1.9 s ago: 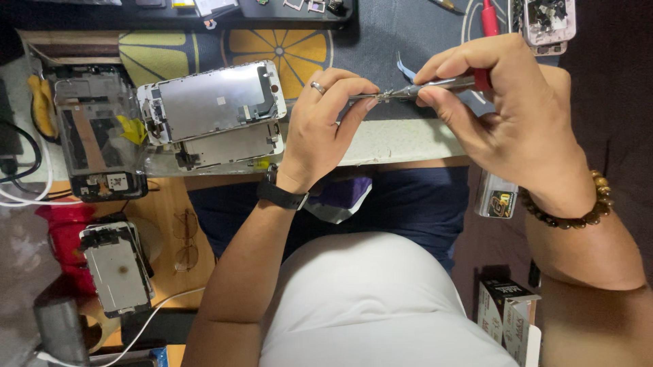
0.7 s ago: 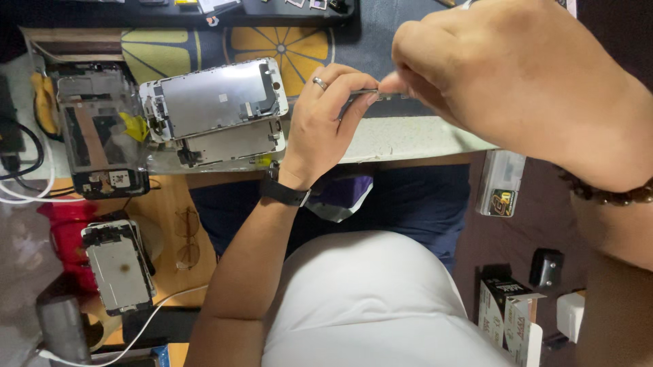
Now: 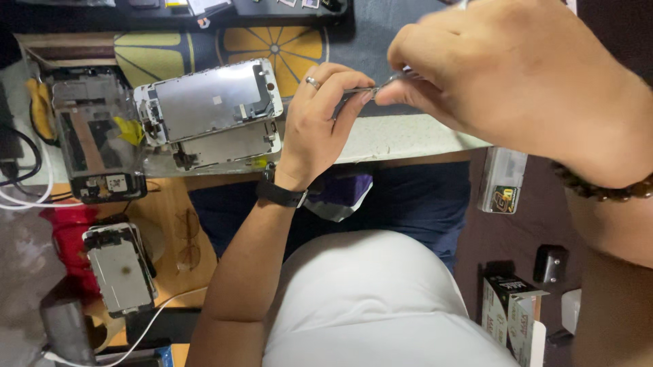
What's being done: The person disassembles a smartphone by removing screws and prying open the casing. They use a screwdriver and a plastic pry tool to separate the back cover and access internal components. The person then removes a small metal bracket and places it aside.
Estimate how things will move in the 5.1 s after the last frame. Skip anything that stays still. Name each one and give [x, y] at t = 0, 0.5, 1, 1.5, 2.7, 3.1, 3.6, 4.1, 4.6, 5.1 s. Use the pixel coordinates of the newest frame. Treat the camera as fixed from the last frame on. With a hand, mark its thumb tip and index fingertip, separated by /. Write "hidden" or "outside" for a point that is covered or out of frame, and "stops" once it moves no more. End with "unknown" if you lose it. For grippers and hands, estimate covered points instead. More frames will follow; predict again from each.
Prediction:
silver screwdriver with red cap: [408, 74] [399, 78] [404, 76] [394, 87] [426, 104] [436, 103] [486, 81] [483, 79] [440, 73] [475, 69]
black phone screen assembly: [363, 90] [364, 91] [365, 90] [368, 88] [387, 84] [388, 84] [384, 89] [383, 87] [380, 86] [379, 85]
right hand: [401, 97]/[415, 70] [400, 98]/[397, 69] [402, 96]/[406, 70] [424, 95]/[419, 75] [418, 107]/[437, 100] [433, 99]/[453, 92] [478, 78]/[493, 80] [476, 78]/[491, 83] [429, 86]/[444, 69] [462, 74]/[475, 56]

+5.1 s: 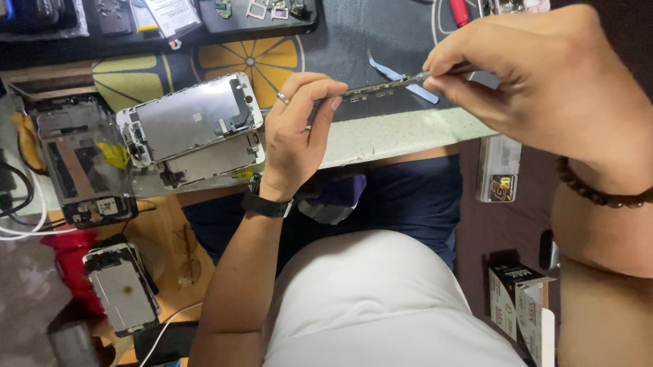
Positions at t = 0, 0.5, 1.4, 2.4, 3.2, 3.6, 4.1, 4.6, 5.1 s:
silver screwdriver with red cap: [441, 72] [437, 73] [406, 77] [418, 79] [420, 77] [418, 82] [463, 79] [424, 95] [415, 100]
black phone screen assembly: [353, 93] [352, 93] [351, 96] [351, 97] [374, 91] [375, 89] [366, 87] [348, 84] [347, 85]
left hand: [335, 95]/[338, 87] [336, 96]/[338, 88] [336, 99]/[337, 89] [339, 101]/[340, 88] [380, 89]/[371, 82] [379, 88]/[371, 80] [358, 89]/[357, 83] [365, 100]/[361, 95] [367, 99]/[365, 94]
right hand: [429, 78]/[439, 60] [422, 82]/[431, 67] [400, 92]/[406, 68] [411, 92]/[413, 68] [411, 92]/[413, 69] [411, 92]/[415, 70] [453, 81]/[474, 70] [426, 99]/[444, 84] [406, 107]/[424, 97]

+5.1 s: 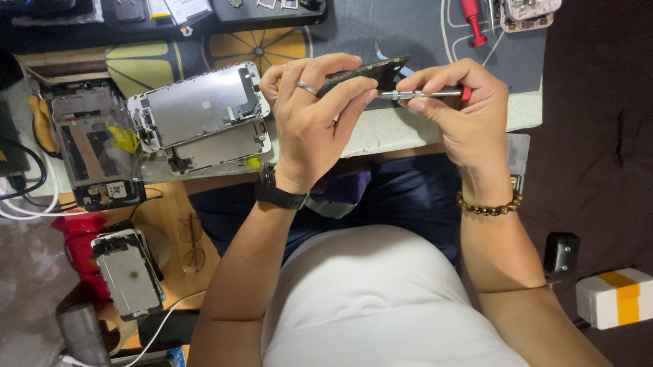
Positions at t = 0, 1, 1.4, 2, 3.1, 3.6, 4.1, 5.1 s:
silver screwdriver with red cap: [420, 94] [467, 61] [459, 65] [444, 49] [428, 54] [432, 49] [428, 54] [424, 89]
left hand: [371, 91]/[369, 86] [351, 87]/[355, 71] [349, 86]/[356, 72] [347, 86]/[355, 70] [346, 86]/[355, 69] [346, 86]/[355, 70] [348, 85]/[353, 68] [363, 89]/[361, 84]
right hand: [411, 101]/[429, 91] [453, 63]/[464, 56] [447, 67]/[456, 61] [414, 67]/[437, 50] [423, 64]/[426, 50] [420, 68]/[423, 42] [426, 69]/[424, 47] [424, 88]/[436, 78]

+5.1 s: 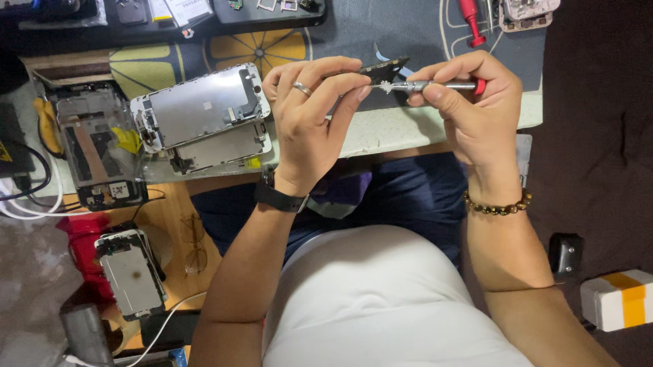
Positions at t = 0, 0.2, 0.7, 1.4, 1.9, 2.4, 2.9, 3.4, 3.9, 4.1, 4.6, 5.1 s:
silver screwdriver with red cap: [426, 87] [420, 91] [416, 91] [464, 80] [418, 32] [415, 67] [410, 52] stops
black phone screen assembly: [365, 72] [359, 72] [359, 72] [348, 69] [334, 91] [339, 96] [340, 83] [350, 93] [345, 97] [340, 106] [337, 108] [328, 111]
left hand: [366, 88]/[364, 83] [370, 90]/[368, 83] [371, 94]/[369, 79] [340, 74]/[332, 66] [331, 82]/[323, 71] [337, 83]/[328, 72] [336, 77]/[320, 65] [344, 88]/[328, 73] [340, 87]/[328, 78] [335, 91]/[326, 77] [319, 84]/[317, 72] [328, 90]/[314, 78]
right hand: [427, 87]/[439, 77] [416, 91]/[428, 82] [412, 92]/[426, 84] [461, 82]/[475, 76] [418, 47]/[422, 39] [427, 89]/[437, 83] [418, 173]/[417, 174] [409, 169]/[408, 169] [412, 172]/[411, 171] [422, 173]/[420, 171] [470, 131]/[468, 127] [418, 55]/[426, 53]

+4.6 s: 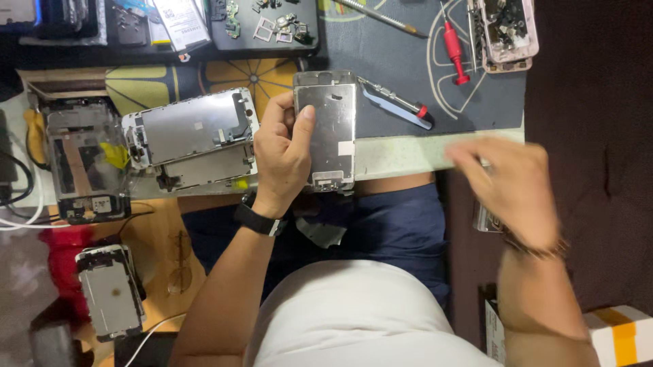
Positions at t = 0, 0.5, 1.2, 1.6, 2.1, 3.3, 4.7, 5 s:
silver screwdriver with red cap: [393, 97] [392, 79] [392, 78] [415, 80] [414, 108] [391, 102] [400, 105] [403, 107]
black phone screen assembly: [326, 131] [317, 134] [320, 133] [316, 132] [315, 142] [323, 147] [329, 146] [329, 150]
left hand: [310, 108]/[309, 98] [318, 114]/[305, 103] [318, 111]/[305, 99] [316, 111]/[303, 91] [331, 114]/[303, 69] [329, 99]/[327, 79] [341, 101]/[329, 82] [345, 103]/[331, 85]
right hand: [454, 157]/[451, 154] [403, 85]/[410, 84] [401, 81]/[403, 74] [425, 82]/[431, 81] [421, 99]/[450, 84] [393, 99]/[425, 77] [397, 98]/[418, 95] [400, 107]/[411, 94]

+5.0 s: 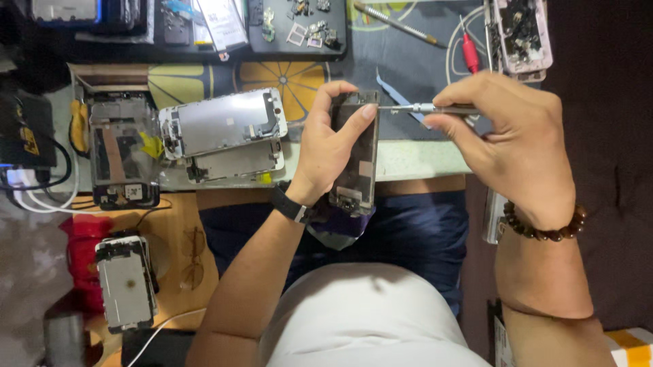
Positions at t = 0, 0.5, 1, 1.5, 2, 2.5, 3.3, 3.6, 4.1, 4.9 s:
silver screwdriver with red cap: [439, 108] [439, 107] [446, 106] [444, 105] [443, 107] [440, 110] [441, 112] [439, 115] [436, 121] [437, 128]
black phone screen assembly: [354, 152] [357, 151] [359, 150] [360, 149] [358, 147] [355, 147] [357, 138] [352, 135] stops
left hand: [372, 108]/[359, 91] [375, 110]/[358, 92] [379, 112]/[358, 94] [380, 111]/[359, 94] [380, 110]/[360, 93] [370, 113]/[351, 89] [361, 109]/[331, 65] [367, 116]/[344, 85] [373, 119]/[365, 98] [398, 121]/[401, 111]
right hand: [429, 111]/[441, 99] [435, 109]/[437, 101] [442, 116]/[449, 96] [444, 112]/[448, 95] [445, 114]/[451, 98] [439, 116]/[443, 101] [440, 116]/[449, 106] [438, 123]/[451, 113] [434, 128]/[446, 121] [431, 134]/[442, 127]

